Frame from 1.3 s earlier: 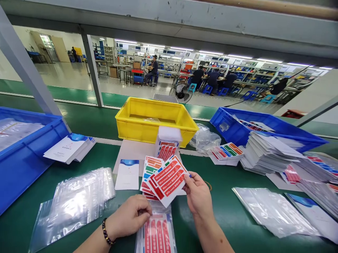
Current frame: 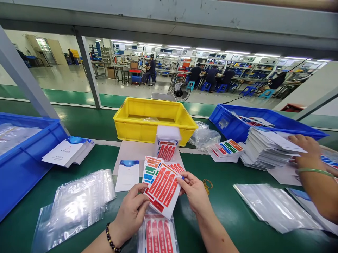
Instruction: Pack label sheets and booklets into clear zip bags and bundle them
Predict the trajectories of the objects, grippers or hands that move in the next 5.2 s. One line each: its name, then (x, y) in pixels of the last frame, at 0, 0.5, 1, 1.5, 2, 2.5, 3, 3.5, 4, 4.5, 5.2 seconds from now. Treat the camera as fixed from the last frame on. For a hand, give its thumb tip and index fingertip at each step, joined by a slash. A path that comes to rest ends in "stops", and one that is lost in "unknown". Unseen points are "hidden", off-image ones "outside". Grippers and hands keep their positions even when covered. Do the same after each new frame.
red label sheets with booklet: (164, 190) (165, 190) (164, 196) (151, 235) (159, 232) (158, 232) (160, 231) (160, 235) (159, 245) outside outside
clear zip bag: (157, 232) (159, 233) (162, 237) (151, 230) (159, 227) (158, 227) (160, 227) (160, 231) (158, 242) (155, 246) outside
left hand: (146, 200)/(152, 203) (146, 201)/(152, 204) (149, 201)/(151, 207) (147, 193)/(147, 196) (153, 202)/(148, 206) (153, 201)/(149, 205) (149, 197)/(145, 204) (152, 203)/(149, 209) (140, 196)/(144, 190) (80, 211)/(77, 221) (75, 225)/(73, 238)
right hand: (177, 177)/(178, 177) (177, 177)/(176, 174) (172, 181)/(170, 176) (158, 213)/(154, 211) (161, 203)/(157, 197) (161, 201)/(162, 206) (163, 201)/(165, 205) (159, 203)/(161, 209) (161, 206)/(159, 211) outside/(135, 224) (133, 240)/(128, 228)

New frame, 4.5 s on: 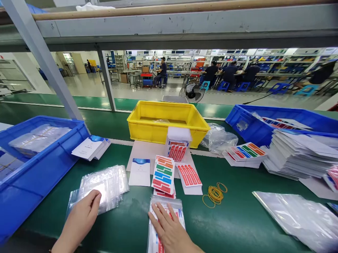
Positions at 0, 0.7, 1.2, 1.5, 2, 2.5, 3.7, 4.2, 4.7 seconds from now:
red label sheets with booklet: (165, 231) (177, 227) stops
clear zip bag: (165, 226) (164, 238) (164, 238) (164, 238) (164, 238) (164, 238) (164, 238) (164, 238) hidden
clear zip bag: (87, 202) (88, 203) (141, 220) (142, 222) (148, 221) (150, 232) (186, 218) stops
white and blue booklet: (140, 172) (140, 172) (140, 172) (140, 172) (140, 172) (140, 172) (136, 205) (149, 215) (175, 220)
left hand: (102, 195)/(101, 203) (98, 207)/(96, 217) (145, 211)/(145, 221) (147, 203)/(144, 217) (147, 209)/(140, 220) (141, 224)/(145, 222) (125, 193)/(138, 200) (142, 218)/(153, 214) (170, 216)/(176, 224)
right hand: outside/(147, 214) (146, 224)/(142, 214) (150, 212)/(140, 198) (148, 215)/(143, 209) (154, 204)/(153, 207) (154, 225)/(150, 233) (147, 210)/(141, 210) (170, 166)/(172, 162) (172, 166)/(172, 165)

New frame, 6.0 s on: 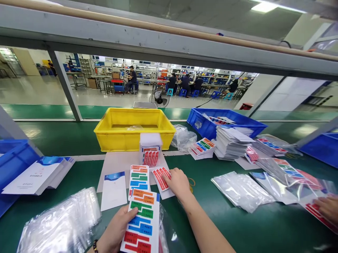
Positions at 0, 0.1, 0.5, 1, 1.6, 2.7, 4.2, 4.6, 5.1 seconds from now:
clear zip bag: (165, 231) (165, 231) (165, 231) (165, 231) (165, 231) (165, 231) (147, 241) (146, 248) outside
white and blue booklet: (157, 218) (156, 216) (155, 216) (154, 217) (153, 215) (151, 214) (162, 182) (158, 195) hidden
multicolour label sheet: (140, 221) (138, 221) (137, 220) (137, 220) (136, 219) (136, 215) (155, 162) (150, 177) hidden
red label sheet: (162, 178) (162, 178) (160, 175) (161, 176) (162, 179) (165, 181) (152, 183) (147, 201) outside
left hand: (142, 206)/(144, 210) (141, 205)/(142, 209) (140, 204)/(141, 207) (139, 204)/(140, 207) (138, 203)/(140, 205) (137, 201)/(140, 202) (138, 220)/(140, 226) (141, 219)/(141, 226) (143, 222)/(143, 229)
right hand: (166, 173)/(169, 176) (165, 174)/(170, 176) (158, 179)/(164, 176) (159, 179)/(164, 179) (162, 178)/(169, 185) (173, 192)/(164, 189) (160, 177)/(162, 176) (154, 185)/(157, 183) (151, 234)/(149, 234)

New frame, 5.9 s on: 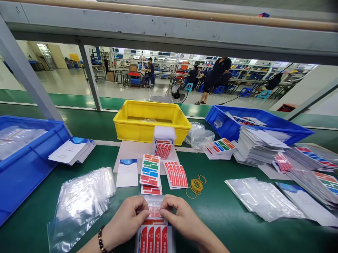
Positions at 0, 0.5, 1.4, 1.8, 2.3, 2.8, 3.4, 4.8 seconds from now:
clear zip bag: (154, 229) (154, 228) (153, 225) (152, 229) (147, 222) (144, 225) (144, 219) (144, 219)
red label sheet: (154, 240) (153, 239) (153, 235) (152, 238) (148, 228) (143, 231) (142, 228) (142, 228)
clear zip bag: hidden hidden hidden hidden (76, 214) (75, 212) (104, 239) (109, 240)
left hand: (148, 211)/(145, 217) (147, 210)/(141, 219) (144, 207)/(141, 217) (151, 214)/(150, 221) (125, 218)/(126, 210) (84, 228)/(81, 241) (119, 211)/(118, 228) (102, 235)/(102, 241)
right hand: (162, 211)/(162, 218) (162, 211)/(163, 220) (163, 209)/(165, 216) (157, 211)/(160, 219) (154, 202)/(155, 207) (144, 204)/(141, 207) (127, 226)/(116, 212) (119, 249)/(129, 246)

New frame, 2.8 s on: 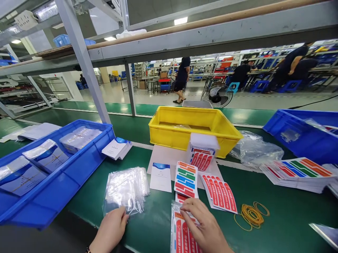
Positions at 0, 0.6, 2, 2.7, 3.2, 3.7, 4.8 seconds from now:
clear zip bag: (121, 197) (148, 228) (153, 229) (151, 233) (181, 232) (220, 230) (220, 230)
white and blue booklet: (161, 177) (161, 177) (161, 177) (160, 175) (150, 210) (180, 217) (197, 213)
multicolour label sheet: (186, 179) (186, 179) (186, 179) (186, 179) (186, 179) (185, 178) (180, 212)
left hand: (126, 213)/(124, 224) (157, 209)/(156, 225) (144, 225)/(145, 230) (146, 231)/(142, 244) (147, 200)/(157, 203) (176, 223)/(189, 223) (185, 197)/(186, 201)
right hand: (183, 211)/(179, 212) (165, 227)/(155, 209) (163, 242)/(171, 245) (164, 193)/(159, 186) (163, 217)/(159, 210) (195, 167)/(196, 168) unknown

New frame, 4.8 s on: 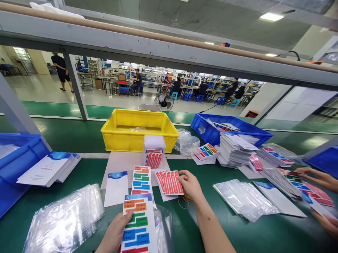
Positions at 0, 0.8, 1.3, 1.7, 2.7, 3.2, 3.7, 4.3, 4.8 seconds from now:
clear zip bag: (165, 228) (165, 228) (165, 228) (165, 228) (148, 237) (141, 223) (143, 235) (142, 244) (144, 242)
white and blue booklet: (151, 218) (136, 197) (138, 200) (138, 200) (162, 182) hidden hidden hidden hidden
multicolour label sheet: (136, 225) outside outside outside (147, 211) hidden hidden hidden hidden
red label sheet: hidden (139, 225) (140, 232) (140, 228) (149, 192) (142, 221) (144, 242) (142, 250) (144, 249)
left hand: (139, 208)/(141, 210) (138, 213)/(144, 214) (142, 220)/(146, 218) (144, 222)/(148, 221) (142, 219)/(145, 227) (140, 208)/(140, 216) (141, 208)/(137, 213) (144, 214)/(141, 220) (82, 235)/outside

